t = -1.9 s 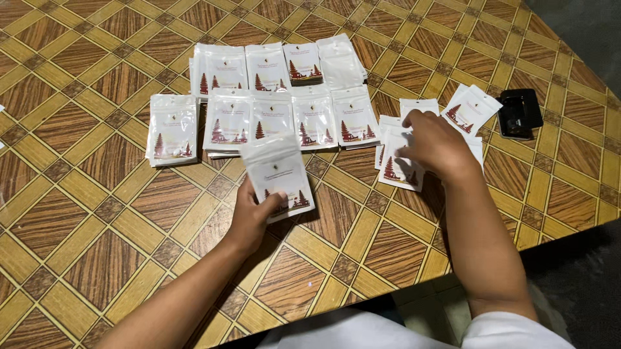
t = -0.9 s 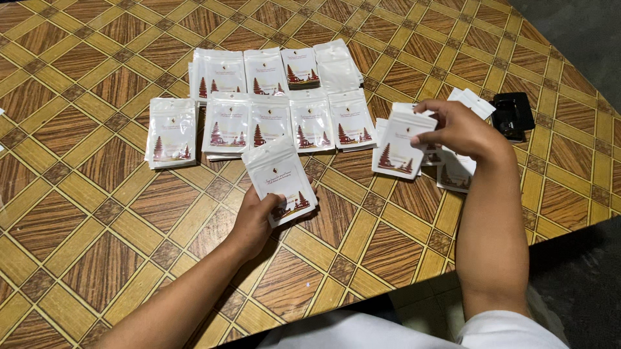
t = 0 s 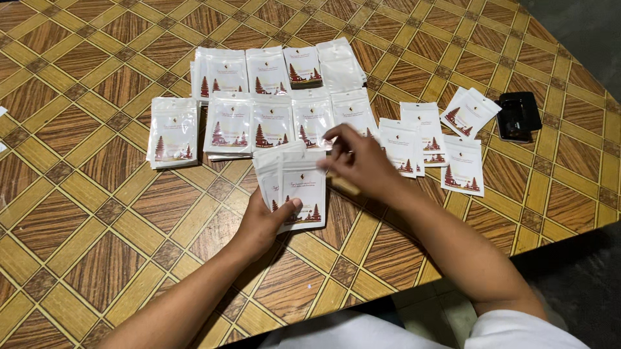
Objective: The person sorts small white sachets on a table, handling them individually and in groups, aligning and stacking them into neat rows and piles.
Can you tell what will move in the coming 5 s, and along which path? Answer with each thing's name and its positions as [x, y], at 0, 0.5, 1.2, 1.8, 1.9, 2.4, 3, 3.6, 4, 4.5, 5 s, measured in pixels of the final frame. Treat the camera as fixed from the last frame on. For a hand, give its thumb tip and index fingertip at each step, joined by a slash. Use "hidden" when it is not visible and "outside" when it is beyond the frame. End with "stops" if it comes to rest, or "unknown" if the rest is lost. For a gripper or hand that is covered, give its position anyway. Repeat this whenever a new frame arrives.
white sachet with red print: [303, 190] [304, 191] [304, 191] [299, 188] [288, 187] hidden hidden hidden hidden hidden hidden
white sachet with red print: [400, 147] [397, 149] [413, 152] [340, 173] [322, 183] [307, 192] [307, 192] [306, 191] [299, 189] hidden hidden
white sachet with red print: hidden hidden [404, 158] [404, 158] [404, 158] [404, 158] [401, 160] [399, 162] [334, 185] [314, 194] [312, 199]
right hand: [323, 168]/[323, 141] [402, 151]/[408, 117] [430, 136]/[428, 124] [349, 160]/[342, 137] [335, 169]/[327, 147] [326, 172]/[329, 140] [400, 168]/[411, 123] [407, 146]/[408, 140] [343, 173]/[338, 154] [316, 178]/[326, 147] [407, 137]/[443, 119]

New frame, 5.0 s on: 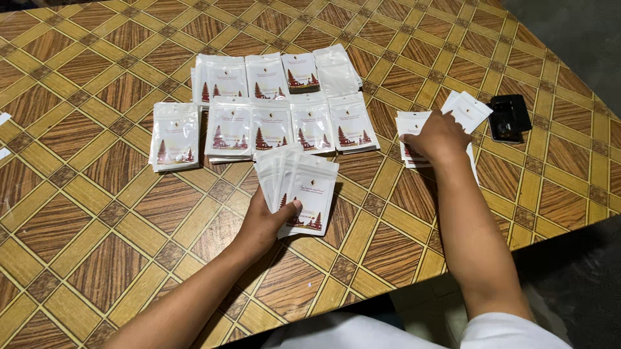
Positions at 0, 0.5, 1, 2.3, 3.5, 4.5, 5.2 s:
stack of white sachets: [288, 190] [287, 189] [283, 182] [280, 181] [292, 183] [214, 115] [157, 86]
white sachet with red print: [417, 136] [407, 118] [298, 174] hidden hidden hidden hidden
white sachet with red print: [414, 143] [414, 143] [414, 143] [376, 112] hidden hidden hidden
left hand: [298, 205]/[288, 184] [299, 202]/[288, 184] [288, 187]/[282, 181] [295, 195]/[282, 178] [304, 200]/[275, 171] [219, 153]/[206, 133] [157, 102]/[136, 92]
right hand: [402, 138]/[437, 120] [410, 119]/[421, 121] [311, 175]/[318, 171] [377, 128]/[378, 109] [313, 210]/[304, 169] [304, 188]/[303, 160] [306, 140]/[307, 119]

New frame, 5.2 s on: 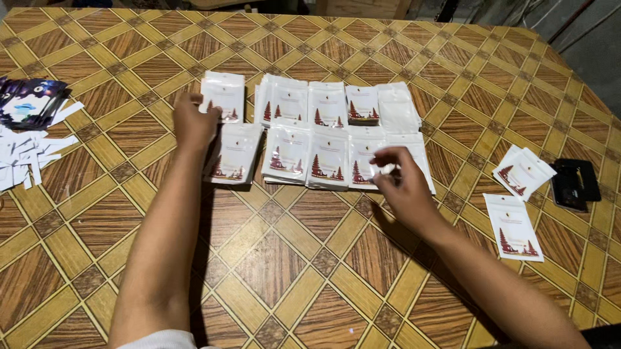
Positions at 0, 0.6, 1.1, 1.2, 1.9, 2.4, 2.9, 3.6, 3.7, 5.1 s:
stack of white sachets: [223, 97] [232, 97] [235, 95] [237, 94] [243, 96] stops
white sachet with red print: [513, 227] [513, 227] [513, 227] [513, 227] [513, 227] [513, 227] [495, 215] [501, 164] [502, 164] [378, 208]
small bunch of white sachets: [523, 173] [523, 173] [523, 173] [523, 173] [523, 173] [523, 173] [523, 173] [521, 156] [522, 156] [349, 215]
left hand: [221, 112]/[203, 100] [241, 123]/[207, 108] [232, 102]/[211, 91] [231, 107]/[212, 93] [235, 110]/[223, 92] [192, 140]/[185, 127] [218, 169]/[205, 151] [210, 168]/[196, 153] [211, 168]/[196, 154] [350, 226]/[353, 229]
right hand: [371, 177]/[374, 155] [305, 104]/[305, 102] [321, 111]/[315, 110] [325, 108]/[320, 107] [296, 103]/[293, 106] [411, 140]/[412, 131] [494, 228]/[519, 203] [496, 162]/[544, 152] [496, 163]/[543, 148] [379, 208]/[375, 200]

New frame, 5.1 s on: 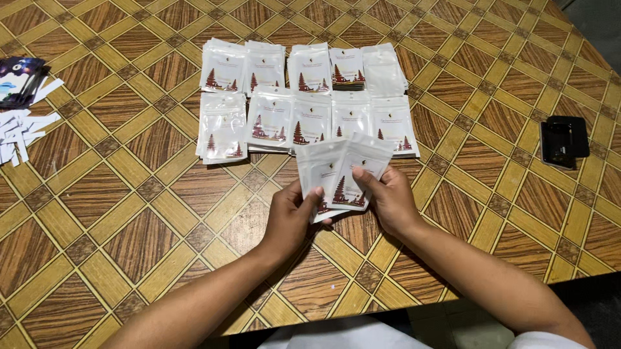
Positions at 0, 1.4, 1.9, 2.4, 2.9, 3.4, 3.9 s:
small bunch of white sachets: [325, 178] [449, 108] [446, 112] [418, 125] [431, 126] stops
left hand: [323, 186]/[326, 190] [304, 178]/[300, 155] [227, 131]/[193, 117] [253, 142]/[228, 107] [287, 117]/[276, 96] [284, 115]/[266, 89] [246, 166]/[229, 121]
right hand: [354, 169]/[352, 163] [445, 125]/[451, 133] [453, 121]/[470, 99] [409, 124]/[411, 96] [338, 123]/[341, 102] [367, 100]/[368, 88] [388, 128]/[390, 112]

